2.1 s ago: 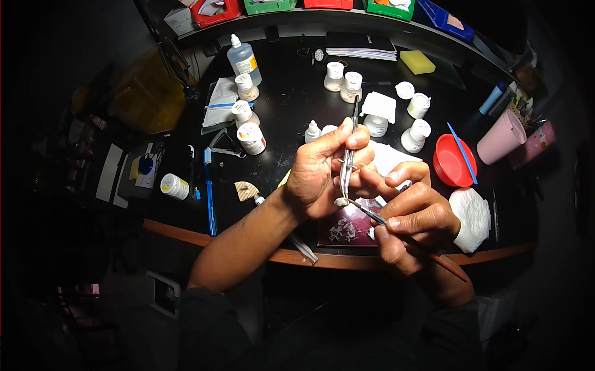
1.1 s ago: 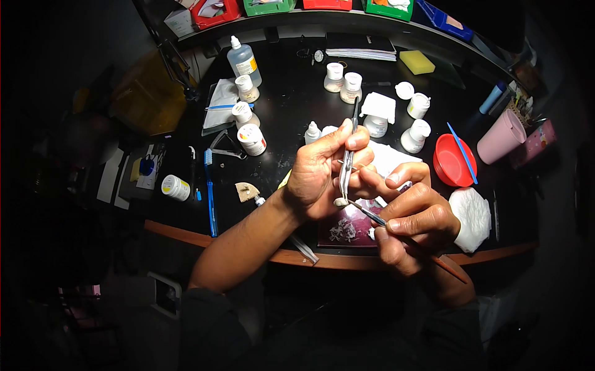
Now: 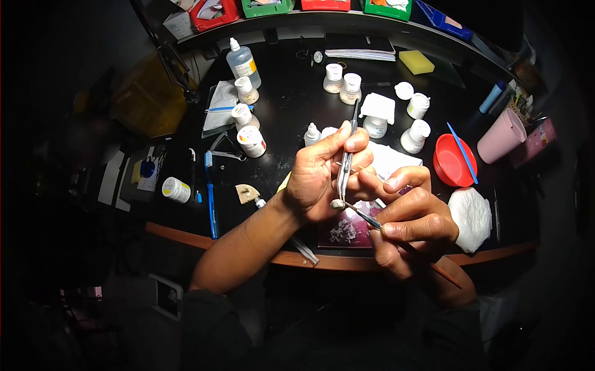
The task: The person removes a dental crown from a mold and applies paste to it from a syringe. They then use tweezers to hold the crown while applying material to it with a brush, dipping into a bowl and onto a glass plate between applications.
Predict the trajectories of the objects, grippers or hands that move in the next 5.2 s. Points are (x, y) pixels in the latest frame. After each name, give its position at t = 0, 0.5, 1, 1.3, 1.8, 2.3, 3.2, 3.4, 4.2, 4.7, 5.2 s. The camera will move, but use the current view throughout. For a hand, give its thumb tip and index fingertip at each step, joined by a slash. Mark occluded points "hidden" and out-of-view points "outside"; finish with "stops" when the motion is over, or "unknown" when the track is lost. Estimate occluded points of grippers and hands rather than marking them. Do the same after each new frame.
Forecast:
metal locking tweezers: (349, 154) (348, 154) (348, 154) (335, 141) (334, 140) (335, 141) (336, 142) (335, 142) (339, 144) stops
white dental crown: (337, 204) (339, 204) (339, 203) (348, 186) (352, 183) (352, 191) (351, 192) (351, 192) (347, 197) stops
fine brush with wooden handle: (403, 244) (403, 243) (403, 242) (417, 234) (413, 232) (410, 237) (411, 237) (410, 236) (424, 218) stops
left hand: (341, 116)/(348, 146) (342, 115)/(348, 144) (341, 116)/(347, 145) (318, 109)/(333, 137) (315, 109)/(331, 136) (315, 110)/(332, 137) (316, 110)/(332, 138) (315, 110)/(332, 137) (324, 110)/(337, 142) (325, 109)/(338, 142) unknown
right hand: (371, 231)/(385, 230) (371, 230)/(384, 229) (371, 229)/(387, 228) (386, 213)/(406, 204) (383, 210)/(402, 205) (379, 215)/(402, 217) (378, 217)/(399, 217) (379, 217)/(400, 216) (391, 212)/(403, 207) (390, 214)/(400, 210) (390, 215)/(396, 211)

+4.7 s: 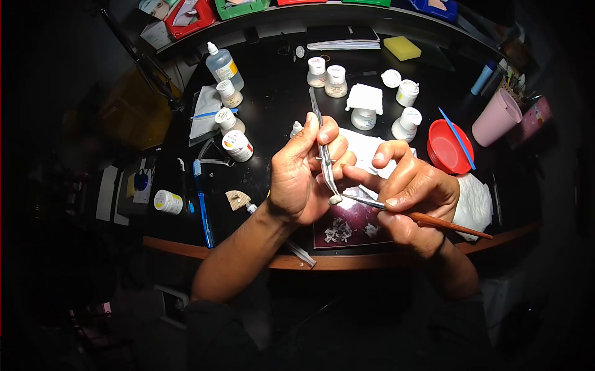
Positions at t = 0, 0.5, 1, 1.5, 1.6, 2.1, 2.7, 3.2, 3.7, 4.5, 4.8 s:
white dental crown: (336, 199) (335, 200) (335, 200) (335, 200) (335, 200) (334, 200) (321, 200) (321, 204) (321, 204) (325, 204) (330, 205)
fine brush with wooden handle: (416, 216) (416, 218) (416, 218) (416, 218) (416, 218) (415, 217) (399, 241) (395, 240) (395, 241) (404, 236) (414, 223)
right hand: (382, 214)/(391, 210) (382, 215)/(388, 212) (383, 215)/(388, 212) (383, 215)/(388, 213) (382, 216)/(388, 212) (382, 216)/(388, 212) (367, 229)/(378, 225) (362, 229)/(372, 225) (362, 230)/(369, 225) (370, 228)/(380, 222) (382, 221)/(390, 213)

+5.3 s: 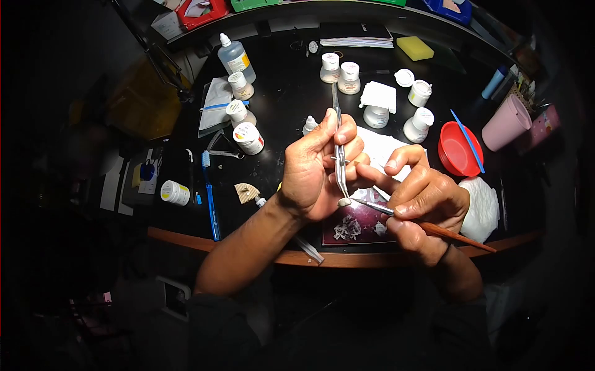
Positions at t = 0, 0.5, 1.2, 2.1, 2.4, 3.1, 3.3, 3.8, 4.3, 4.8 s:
metal locking tweezers: (339, 145) (340, 145) (341, 143) (342, 145) (341, 145) (340, 145) (340, 144) (338, 143) (333, 138) (323, 132)
white dental crown: (344, 201) (344, 201) (346, 194) (343, 195) (341, 197) (338, 200) (336, 186) (340, 170) (362, 182) (371, 172)
fine brush with wooden handle: (423, 224) (424, 225) (427, 219) (420, 235) (414, 238) (415, 239) (420, 230) (433, 209) (437, 207) (485, 168)
left hand: (325, 105)/(336, 140) (324, 105)/(335, 140) (328, 106)/(339, 139) (330, 108)/(339, 140) (330, 109)/(337, 141) (327, 107)/(337, 140) (329, 111)/(339, 137) (323, 115)/(338, 132) (308, 105)/(331, 133) (297, 103)/(324, 126)
right hand: (393, 222)/(402, 215) (390, 222)/(401, 215) (396, 213)/(407, 206) (387, 221)/(399, 215) (381, 223)/(395, 220) (381, 224)/(396, 225) (389, 213)/(405, 208) (401, 191)/(416, 184) (410, 197)/(422, 181) (462, 143)/(462, 139)

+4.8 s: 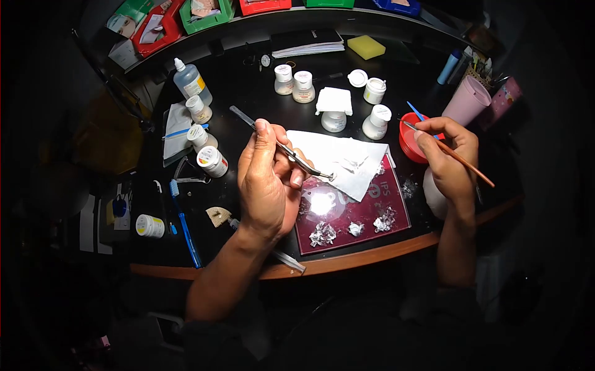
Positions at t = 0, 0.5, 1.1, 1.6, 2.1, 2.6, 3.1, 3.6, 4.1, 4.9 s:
white dental crown: (335, 177) (331, 175) (324, 177) (334, 191) (331, 189) (336, 190) stops
fine brush with wooden handle: (448, 151) (453, 140) (486, 213) (334, 275) (416, 227) (407, 230) (405, 229) (401, 233) stops
left hand: (253, 121)/(282, 140) (257, 123)/(282, 142) (255, 122)/(279, 145) (239, 131)/(277, 150) (237, 131)/(273, 150) (239, 130)/(281, 149) (246, 125)/(284, 147) stops
right hand: (421, 132)/(420, 128) (434, 137)/(437, 137) (469, 200)/(473, 199) (316, 265)/(315, 262) (382, 214)/(400, 202) (378, 215)/(394, 207) (374, 213)/(389, 208) (367, 211)/(382, 210) (364, 210)/(381, 210) (363, 213)/(378, 215)

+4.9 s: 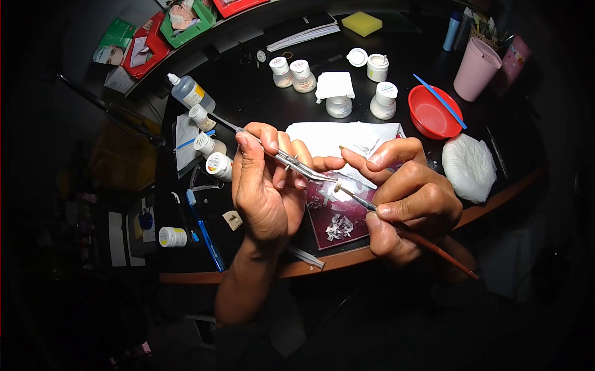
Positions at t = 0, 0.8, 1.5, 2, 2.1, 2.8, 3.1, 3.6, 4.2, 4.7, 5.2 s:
metal locking tweezers: (273, 153) (278, 150) (277, 150) (280, 156) (283, 157) (289, 154) (289, 154) (289, 154) (289, 154) (239, 145) (245, 152)
white dental crown: (337, 187) (336, 181) (338, 179) (318, 202) (316, 203) (321, 198) (321, 199) (322, 200) (322, 201) (272, 160) (281, 156)
fine brush with wooden handle: (409, 233) (406, 234) (363, 256) (410, 226) (411, 224) (406, 215) (405, 216) (406, 216) (407, 216) (390, 231) (354, 238)
left hand: (234, 133)/(274, 150) (244, 126)/(276, 149) (242, 127)/(277, 146) (258, 130)/(274, 153) (261, 129)/(276, 152) (270, 125)/(287, 149) (269, 125)/(287, 149) (269, 125)/(286, 149) (268, 125)/(286, 149) (221, 126)/(230, 142) (193, 144)/(226, 135)
right hand: (368, 208)/(382, 211) (366, 213)/(378, 213) (331, 247)/(332, 247) (373, 217)/(388, 206) (372, 216)/(388, 205) (366, 209)/(383, 203) (365, 210)/(382, 204) (367, 210)/(383, 205) (368, 211)/(385, 205) (363, 221)/(367, 216) (333, 223)/(335, 222)

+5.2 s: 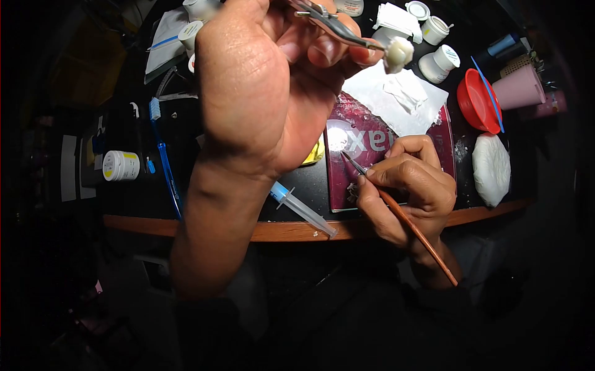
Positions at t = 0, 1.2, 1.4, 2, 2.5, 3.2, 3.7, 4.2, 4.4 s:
metal locking tweezers: (321, 19) (322, 22) (315, 19) (364, 46) stops
white dental crown: (398, 54) (405, 78) (379, 90) (349, 161) (348, 168) (347, 170) stops
fine brush with wooden handle: (398, 211) (407, 209) (444, 222) (484, 248) (476, 262) stops
left hand: outside outside outside outside/(356, 25) outside/(362, 27) outside/(360, 28) outside/(360, 28) outside/(365, 28) outside/(365, 29)
right hand: (369, 183)/(377, 183) (371, 185)/(380, 183) (407, 197)/(419, 194) (437, 221)/(479, 228) (427, 225)/(467, 242) (417, 223)/(459, 242) (425, 224)/(468, 237) stops

